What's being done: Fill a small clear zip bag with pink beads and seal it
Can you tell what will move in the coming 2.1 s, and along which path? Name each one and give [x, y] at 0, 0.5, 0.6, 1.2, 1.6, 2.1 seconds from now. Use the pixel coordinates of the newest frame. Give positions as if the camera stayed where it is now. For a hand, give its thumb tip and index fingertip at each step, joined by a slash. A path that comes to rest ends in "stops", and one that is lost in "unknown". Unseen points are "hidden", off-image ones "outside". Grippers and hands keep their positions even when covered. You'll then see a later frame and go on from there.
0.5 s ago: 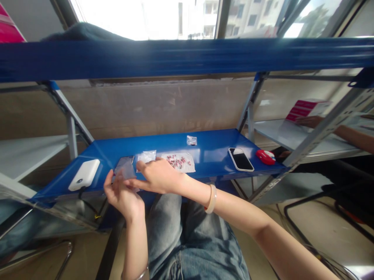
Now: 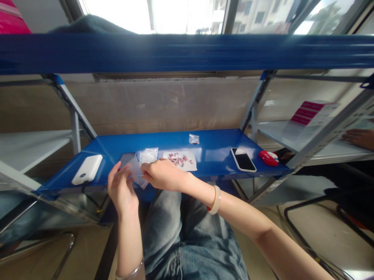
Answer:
small clear zip bag: [137, 170] [143, 178] [143, 178] [159, 182] [167, 185] [166, 180]
left hand: [130, 169]/[119, 162] [129, 168]/[124, 167] [128, 168]/[124, 168] [159, 173]/[156, 179] [169, 178]/[167, 189] [162, 168]/[163, 179]
right hand: [143, 175]/[145, 175] [155, 180]/[155, 181] [156, 179]/[154, 182] [164, 174]/[166, 181] [167, 173]/[169, 182] [172, 170]/[174, 178]

